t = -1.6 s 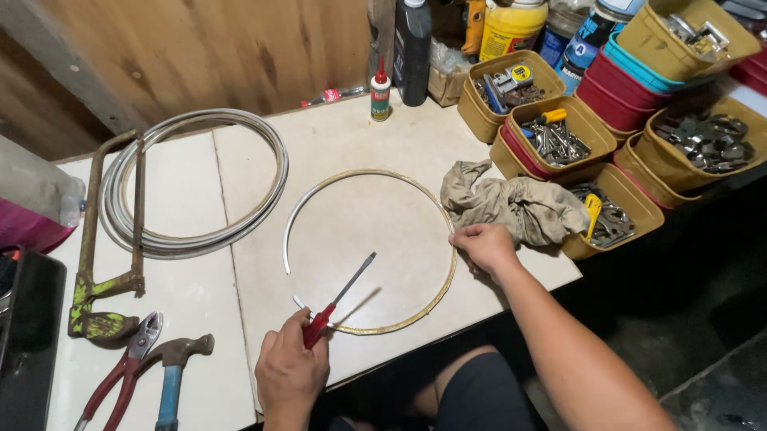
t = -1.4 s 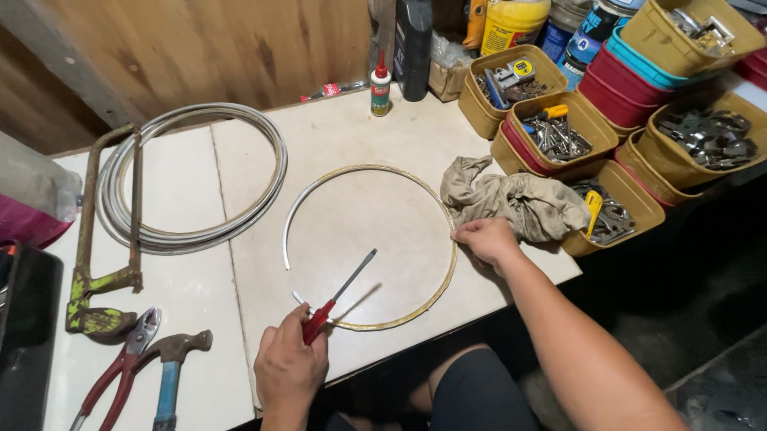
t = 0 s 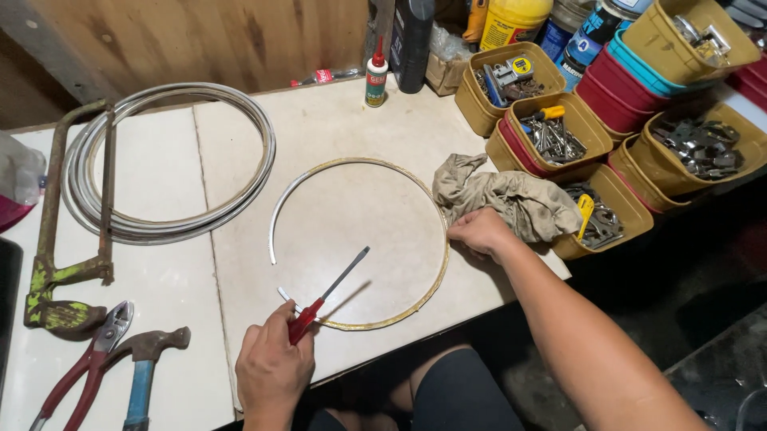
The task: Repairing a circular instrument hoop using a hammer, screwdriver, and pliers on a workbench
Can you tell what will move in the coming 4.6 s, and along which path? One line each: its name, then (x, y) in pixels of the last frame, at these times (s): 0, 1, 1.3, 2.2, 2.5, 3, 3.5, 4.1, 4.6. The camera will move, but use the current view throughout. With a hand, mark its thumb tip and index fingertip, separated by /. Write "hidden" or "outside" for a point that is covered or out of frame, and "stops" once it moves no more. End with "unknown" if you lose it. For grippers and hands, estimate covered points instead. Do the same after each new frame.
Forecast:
open gold and silver metal hoop: (431, 194) (430, 195) (430, 195) (433, 193) (428, 192) (402, 201) (404, 200) (400, 210) (392, 211)
red-handled screwdriver: (325, 297) (324, 295) (325, 295) (324, 293) (326, 292) (249, 292) (300, 288) (308, 292) (308, 294)
left hand: (311, 324)/(290, 305) (309, 323)/(290, 305) (310, 326)/(289, 305) (313, 326)/(291, 303) (309, 328)/(292, 305) (268, 323)/(249, 326) (285, 332)/(273, 328) stops
right hand: (449, 233)/(455, 237) (438, 238)/(450, 237) (442, 238)/(449, 233) (444, 235)/(449, 233) (442, 236)/(449, 234) (420, 277)/(429, 273) (357, 334)/(353, 329) (341, 338)/(342, 339) (340, 340)/(338, 337)

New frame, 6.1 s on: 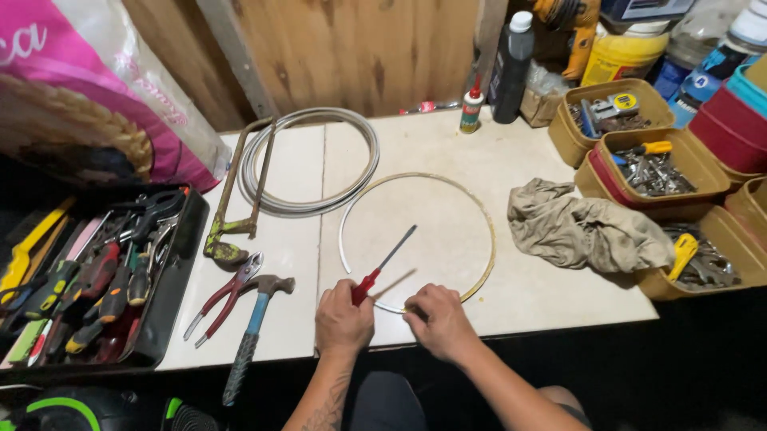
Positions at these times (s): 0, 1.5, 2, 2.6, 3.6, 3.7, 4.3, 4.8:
open gold and silver metal hoop: (482, 207) (483, 209) (457, 180) (429, 180) (424, 177) (421, 178) (425, 179) (439, 180)
red-handled screwdriver: (381, 267) (381, 264) (413, 309) (326, 261) (336, 310) (340, 304) (353, 312) (367, 307)
left hand: (366, 298)/(356, 291) (366, 297)/(358, 289) (389, 326)/(393, 307) (344, 287)/(338, 277) (325, 346)/(326, 319) (332, 344)/(332, 317) (352, 343)/(350, 323) (381, 350)/(367, 316)
right hand: (406, 317)/(407, 308) (449, 289)/(454, 279) (478, 271)/(482, 260) (405, 319)/(423, 319) (376, 296)/(377, 294) (376, 297)/(378, 296) (373, 303)/(379, 296) (381, 297)/(387, 295)

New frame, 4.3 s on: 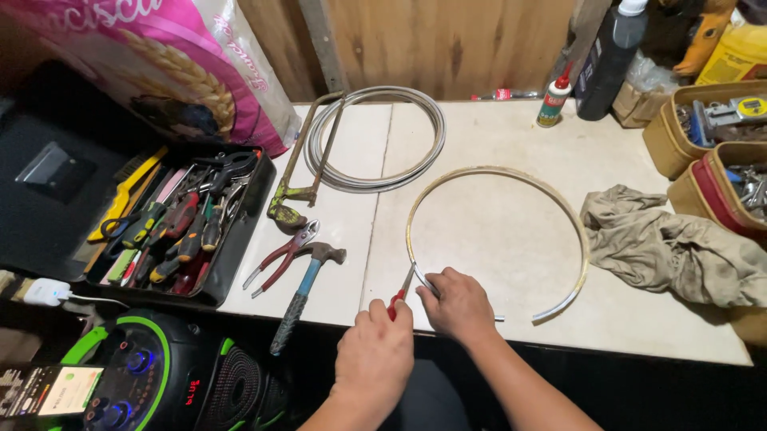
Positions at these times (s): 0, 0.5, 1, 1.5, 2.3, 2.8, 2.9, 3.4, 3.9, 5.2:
open gold and silver metal hoop: (494, 170) (510, 173) (519, 187) (511, 183) (514, 181) stops
red-handled screwdriver: (401, 293) (416, 291) (417, 285) (406, 282) (415, 279) (411, 277) (411, 277) (415, 277) (398, 258) (409, 277)
left hand: (396, 324)/(397, 303) (424, 336)/(414, 300) (418, 328)/(412, 289) (412, 325)/(404, 291) (417, 319)/(413, 297) (405, 303)/(404, 293) (408, 308)/(405, 294) (414, 303)/(409, 295) (391, 295)/(394, 273) (403, 308)/(403, 297)
right hand: (421, 288)/(427, 283) (429, 283)/(435, 282) (430, 276)/(436, 283) (429, 277)/(440, 291) (429, 276)/(437, 289) (428, 280)/(430, 267) (428, 280)/(429, 267) (429, 278)/(431, 264) (428, 281)/(430, 269) (429, 277)/(433, 281)

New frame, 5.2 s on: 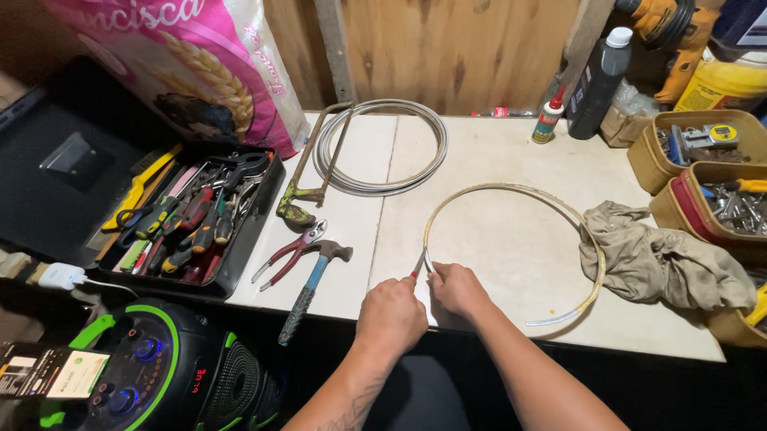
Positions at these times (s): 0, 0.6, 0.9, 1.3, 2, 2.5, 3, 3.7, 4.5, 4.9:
open gold and silver metal hoop: (516, 187) (521, 187) (522, 185) (482, 178) (469, 170) (487, 165) (511, 155) (492, 132) (465, 136) (473, 134)
red-handled screwdriver: (416, 272) (417, 269) (417, 266) (365, 256) (374, 224) (400, 225) (388, 224) (387, 225) (378, 226) (371, 224)
left hand: (410, 299)/(409, 290) (411, 291)/(408, 285) (417, 294)/(411, 278) (367, 287)/(359, 265) (382, 256)/(371, 241) (402, 253)/(394, 245) (397, 254)/(387, 250) (397, 256)/(386, 250) (394, 254)/(378, 249) (391, 253)/(373, 247)
right hand: (433, 275)/(436, 279) (430, 277)/(433, 267) (432, 276)/(436, 286) (425, 286)/(424, 280) (548, 294)/(557, 291) (535, 274)/(539, 279) (535, 296)/(538, 282) (523, 314)/(526, 296) (523, 328)/(526, 310) (548, 296)/(564, 269)

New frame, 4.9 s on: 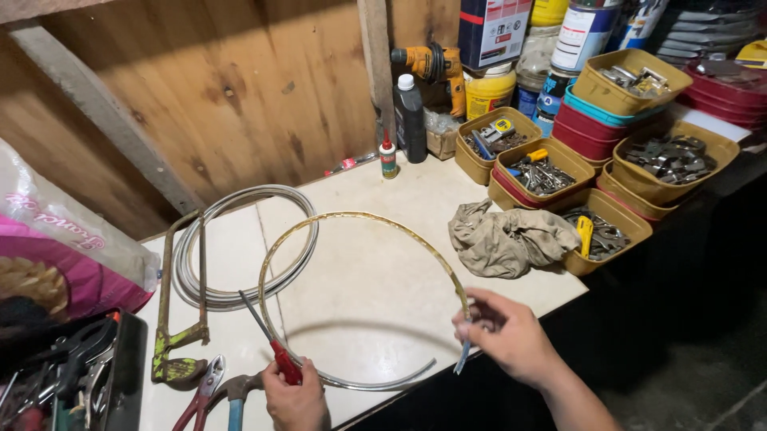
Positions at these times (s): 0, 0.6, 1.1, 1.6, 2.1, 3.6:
open gold and silver metal hoop: (330, 214) (342, 218) stops
right hand: (460, 328)/(460, 295) (463, 277)/(462, 272) (469, 270)/(466, 270) (468, 270)/(468, 267) (468, 269)/(467, 270) (479, 265)/(473, 275)

